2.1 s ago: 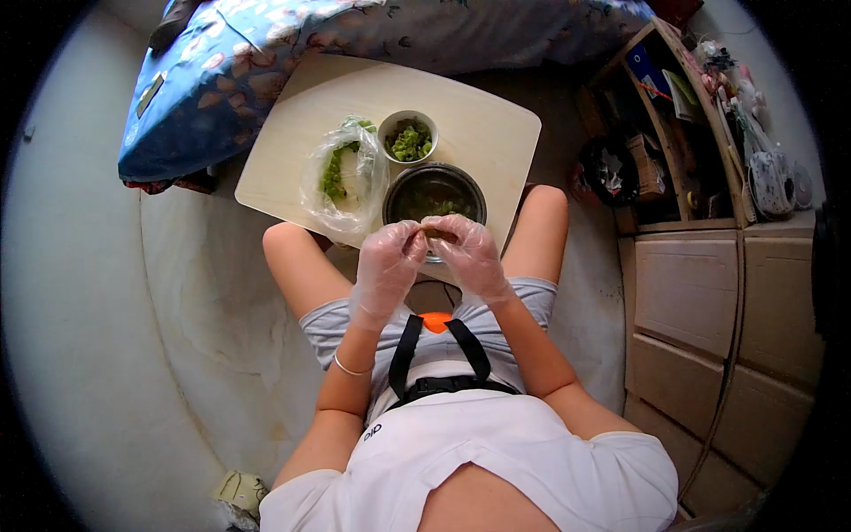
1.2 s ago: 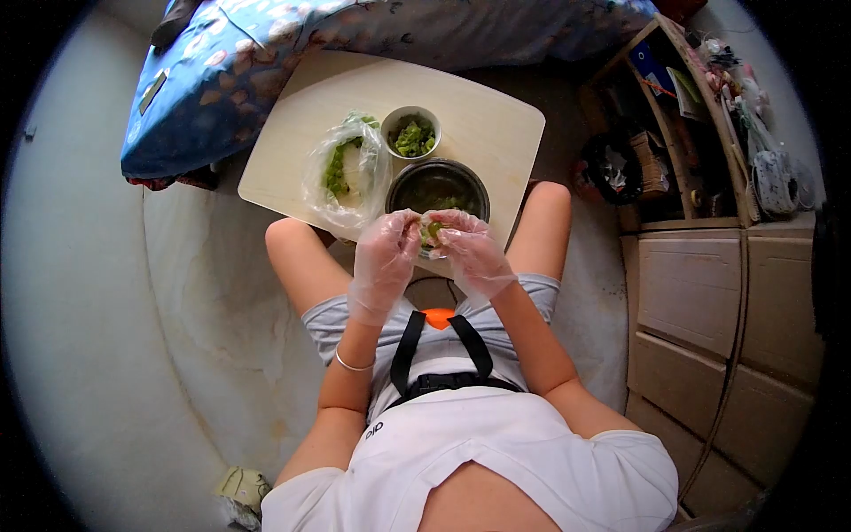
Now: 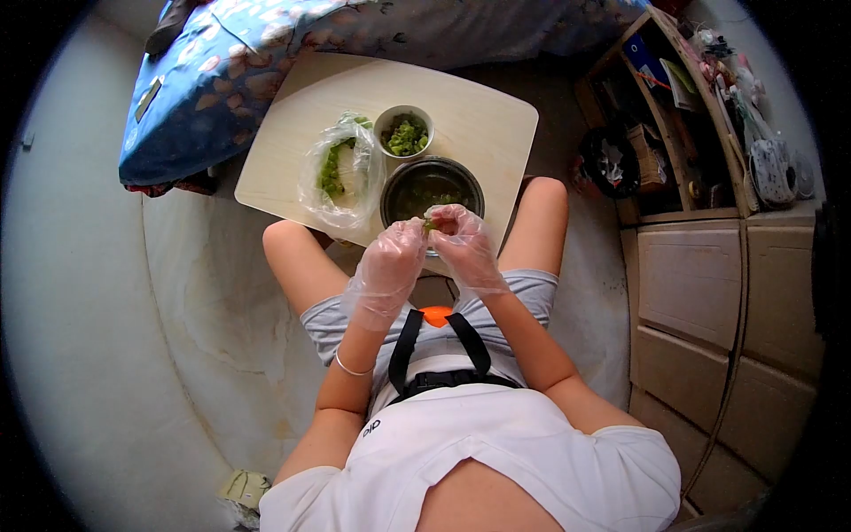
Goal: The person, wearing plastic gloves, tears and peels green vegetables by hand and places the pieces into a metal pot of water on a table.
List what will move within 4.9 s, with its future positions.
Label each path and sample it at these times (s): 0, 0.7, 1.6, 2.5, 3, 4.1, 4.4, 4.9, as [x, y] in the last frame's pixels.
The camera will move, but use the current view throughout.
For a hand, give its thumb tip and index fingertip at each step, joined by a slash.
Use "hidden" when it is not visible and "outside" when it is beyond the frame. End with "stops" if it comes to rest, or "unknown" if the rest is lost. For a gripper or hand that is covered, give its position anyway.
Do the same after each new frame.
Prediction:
left hand: [420, 235]/[415, 226] [419, 233]/[420, 231] [404, 225]/[409, 227] [424, 233]/[420, 226] [423, 233]/[419, 226] [419, 231]/[422, 232] [415, 227]/[424, 229] [403, 212]/[413, 213]

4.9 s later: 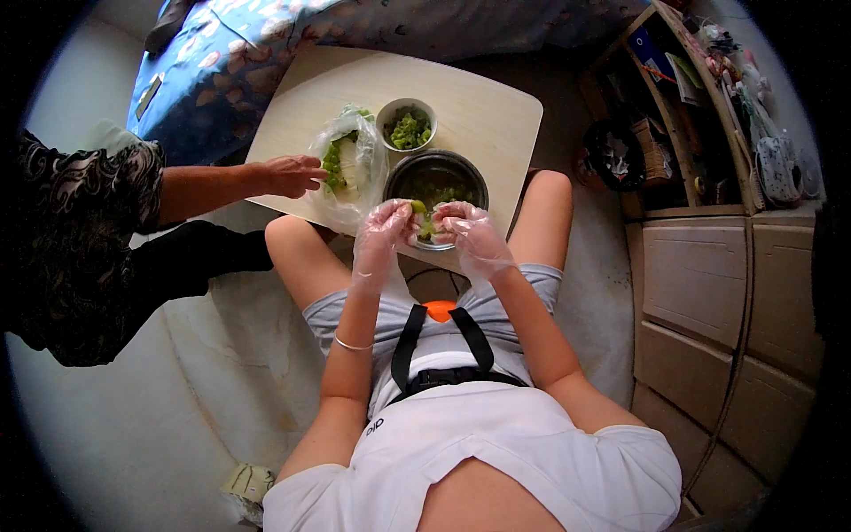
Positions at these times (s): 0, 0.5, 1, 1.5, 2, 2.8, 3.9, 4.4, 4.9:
green lettuce leaf: [424, 226] [429, 227] [427, 226] [427, 225] [440, 231] hidden [441, 230] stops
left hand: [406, 207]/[415, 207] [406, 116]/[405, 116] [413, 131]/[410, 128] [422, 158]/[419, 154] [433, 231]/[433, 218] [442, 230]/[440, 222] [434, 222]/[436, 222] stops

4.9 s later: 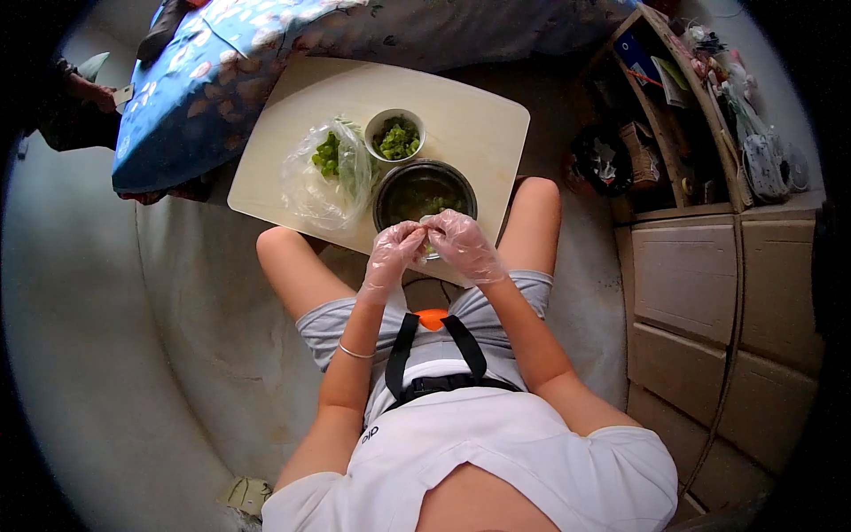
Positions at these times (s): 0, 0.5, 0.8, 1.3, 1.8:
right hand: [431, 234]/[425, 228] [439, 231]/[428, 225] [439, 227]/[428, 224] [455, 214]/[444, 205] [420, 124]/[412, 118]

